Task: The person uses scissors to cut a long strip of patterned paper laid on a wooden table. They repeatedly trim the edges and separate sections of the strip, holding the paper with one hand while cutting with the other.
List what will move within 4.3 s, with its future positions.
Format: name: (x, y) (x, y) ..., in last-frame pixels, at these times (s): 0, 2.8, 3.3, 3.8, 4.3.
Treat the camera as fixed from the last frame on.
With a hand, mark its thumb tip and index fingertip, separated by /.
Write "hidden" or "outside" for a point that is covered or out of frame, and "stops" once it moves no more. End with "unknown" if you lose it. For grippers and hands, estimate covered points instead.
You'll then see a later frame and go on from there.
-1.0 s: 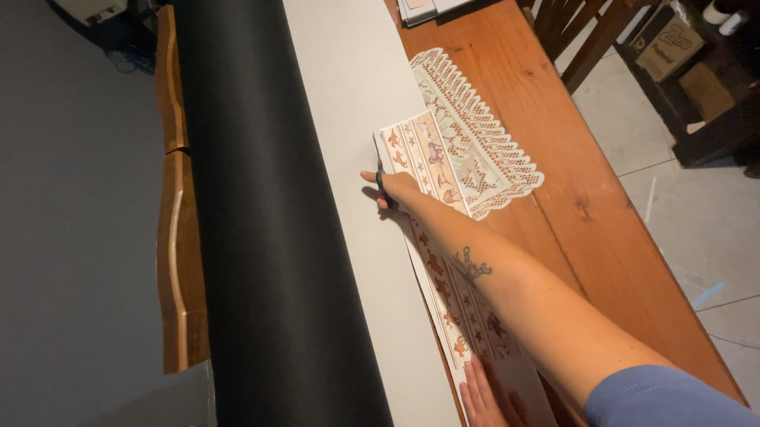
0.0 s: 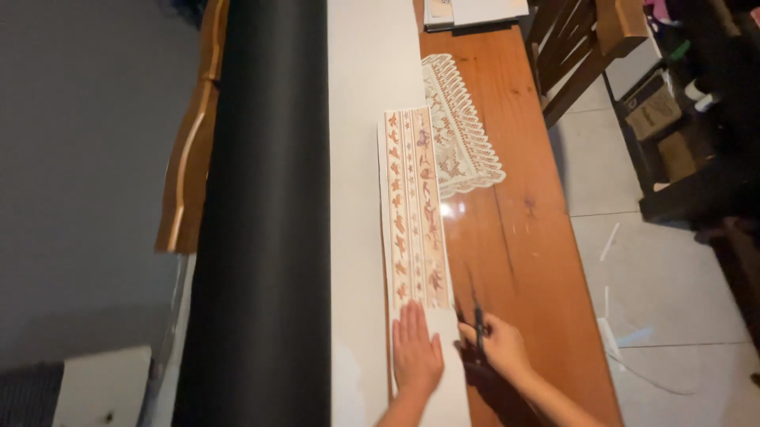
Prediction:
black-handled scissors: (479, 318) outside outside outside outside
patterned paper strip: (413, 209) (439, 332) (439, 332) (439, 332) (428, 319)
large black roll with white unrolled sheet: (271, 213) hidden (265, 254) stops
right hand: (461, 328)/(476, 337) outside outside outside outside

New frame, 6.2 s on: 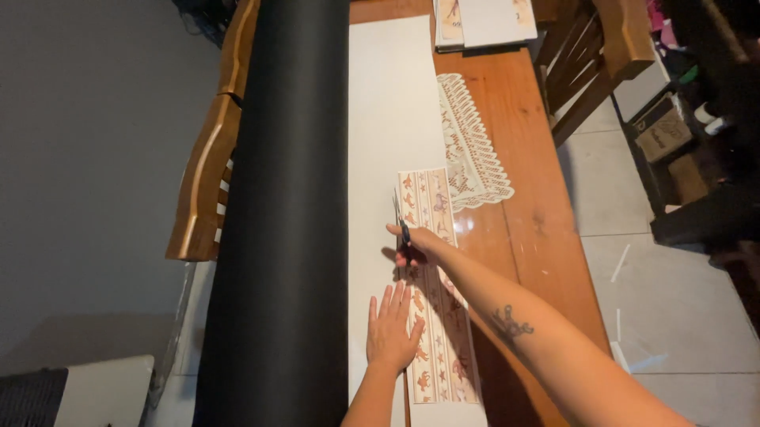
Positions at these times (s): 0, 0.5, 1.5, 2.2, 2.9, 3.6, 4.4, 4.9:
black-handled scissors: (401, 225) (393, 202) (392, 190) (391, 183) (390, 168) (389, 160) (389, 147) (389, 142)
patterned paper strip: (432, 285) (425, 272) (427, 270) (428, 266) (426, 264) (427, 261) (425, 257) (424, 253)
large black roll with white unrolled sheet: (287, 225) (285, 220) (286, 210) (287, 200) (288, 197) stops
right hand: (386, 226)/(396, 250) (377, 199)/(388, 220) (377, 187)/(388, 202) (377, 180)/(394, 190) (374, 161)/(387, 178) (376, 156)/(383, 171) (374, 145)/(385, 160) (375, 139)/(387, 154)

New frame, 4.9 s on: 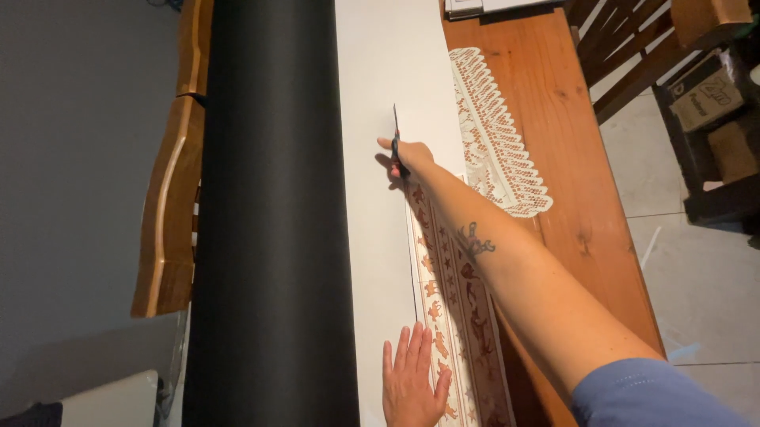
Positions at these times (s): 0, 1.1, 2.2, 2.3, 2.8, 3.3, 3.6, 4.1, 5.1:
black-handled scissors: (395, 144) (393, 122) (391, 107) (391, 109) (390, 100) (390, 94) (390, 93) (390, 91) outside
patterned paper strip: (454, 302) (454, 297) (457, 295) (456, 295) (456, 296) (456, 293) (455, 291) (454, 291) (433, 300)
left hand: (449, 369)/(428, 330) (450, 367)/(428, 328) (450, 366)/(428, 326) (451, 366)/(428, 325) (447, 365)/(429, 329) (445, 362)/(428, 328) (443, 357)/(429, 327) (443, 354)/(427, 325) (436, 358)/(420, 323)
right hand: (378, 140)/(394, 158) (374, 120)/(389, 138) (371, 105)/(388, 122) (374, 108)/(386, 123) (373, 99)/(385, 114) (371, 92)/(387, 108) (372, 89)/(385, 105) (372, 90)/(383, 102) outside

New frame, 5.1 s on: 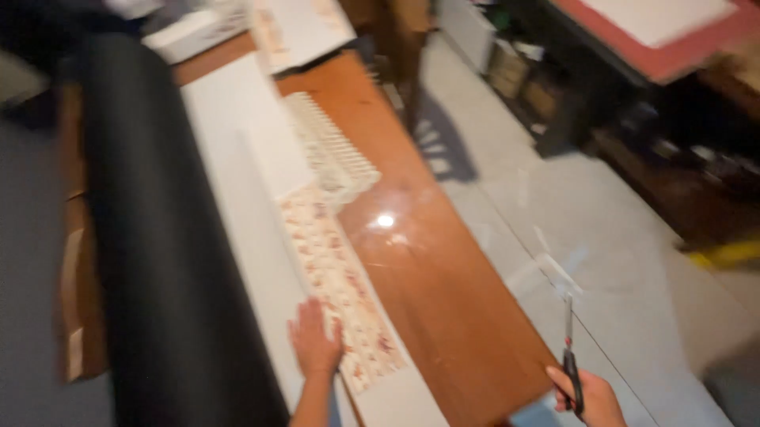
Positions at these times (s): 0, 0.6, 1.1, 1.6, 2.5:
black-handled scissors: (569, 358) (634, 277) (682, 218) (520, 125) (258, 133)
left hand: (337, 321)/(315, 298) (410, 286)/(383, 276) (465, 301)/(434, 293) (454, 296)/(423, 294) (284, 169)/(254, 165)

